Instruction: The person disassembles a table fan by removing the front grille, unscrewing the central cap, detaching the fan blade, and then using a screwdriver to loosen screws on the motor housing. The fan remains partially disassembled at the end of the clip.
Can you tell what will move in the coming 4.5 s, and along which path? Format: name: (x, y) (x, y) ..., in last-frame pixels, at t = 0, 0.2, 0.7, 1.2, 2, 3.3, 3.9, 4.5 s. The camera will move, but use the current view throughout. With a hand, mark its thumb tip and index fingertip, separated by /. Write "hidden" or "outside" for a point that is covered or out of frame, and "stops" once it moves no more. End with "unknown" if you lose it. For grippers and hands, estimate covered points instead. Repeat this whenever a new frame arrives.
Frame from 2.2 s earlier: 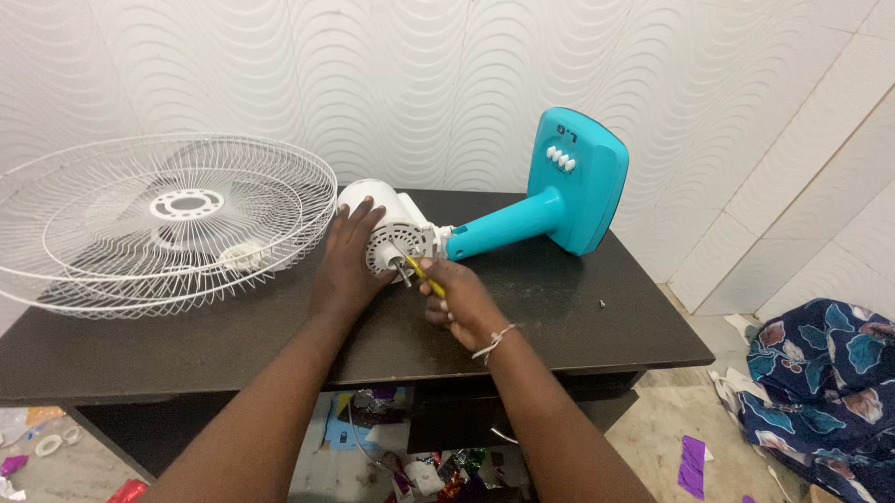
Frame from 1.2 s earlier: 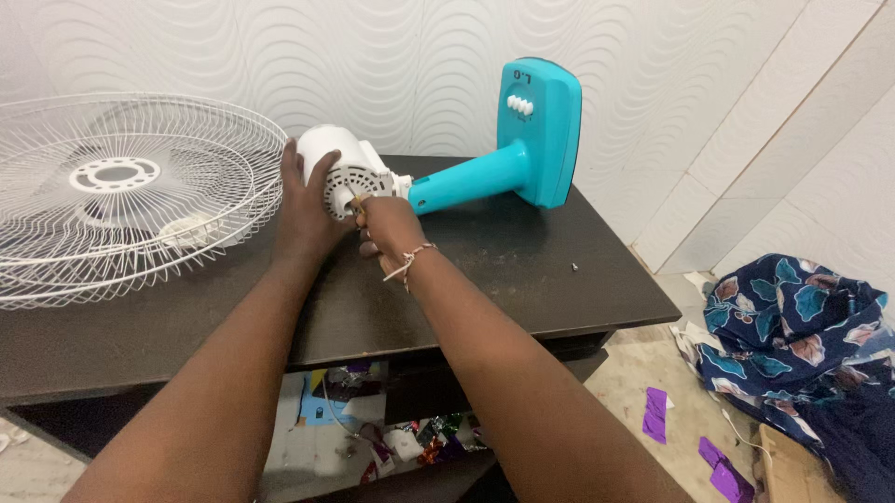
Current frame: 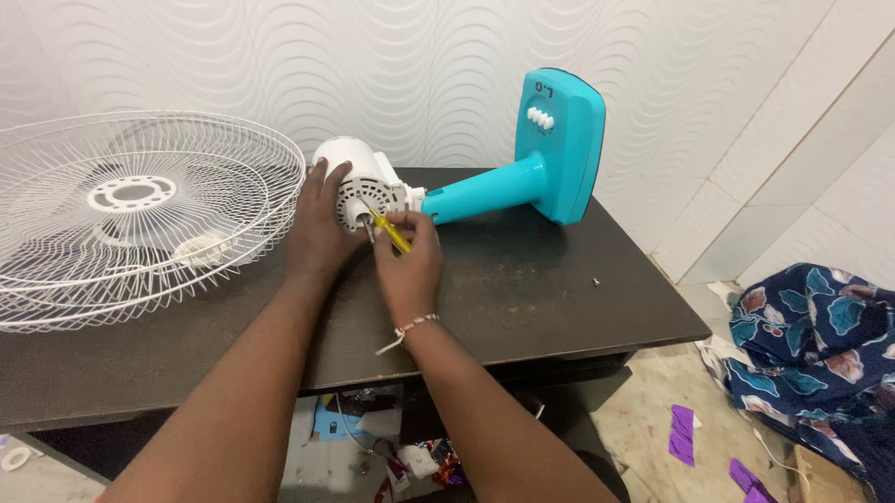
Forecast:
left hand: (376, 230)/(345, 164) (377, 231)/(345, 164) (375, 232)/(342, 164) (369, 228)/(343, 163) (372, 231)/(340, 163) (369, 236)/(347, 200) stops
right hand: (380, 227)/(397, 218) (388, 224)/(397, 214) (373, 234)/(372, 215) (366, 233)/(366, 212) (369, 234)/(372, 208) (375, 239)/(392, 240) (379, 232)/(390, 220) (363, 231)/(375, 208)

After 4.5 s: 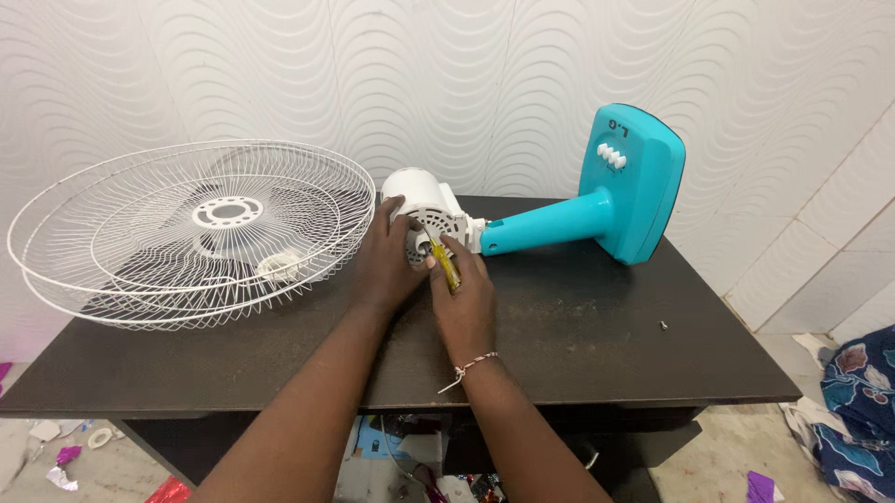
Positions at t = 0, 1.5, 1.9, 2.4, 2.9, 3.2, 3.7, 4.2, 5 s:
right hand: (430, 260)/(442, 238) (445, 255)/(450, 267) (454, 261)/(455, 258) (457, 261)/(457, 262) (457, 259)/(459, 262) (458, 260)/(459, 265) (450, 264)/(455, 255) (434, 260)/(444, 238) (436, 256)/(446, 257)

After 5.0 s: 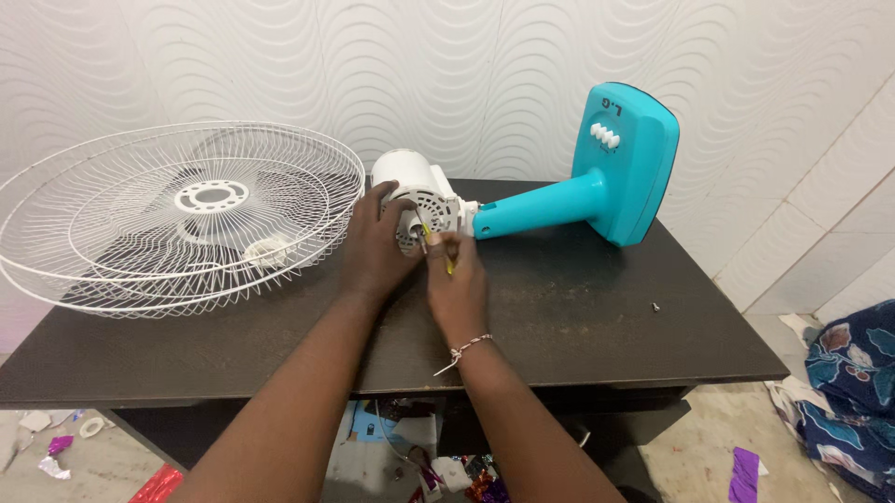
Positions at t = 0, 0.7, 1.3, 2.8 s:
left hand: (429, 246)/(410, 205) (427, 244)/(412, 204) (423, 245)/(409, 205) (409, 216)/(408, 209)
right hand: (428, 239)/(439, 241) (427, 241)/(436, 225) (415, 248)/(420, 237) (439, 236)/(445, 232)

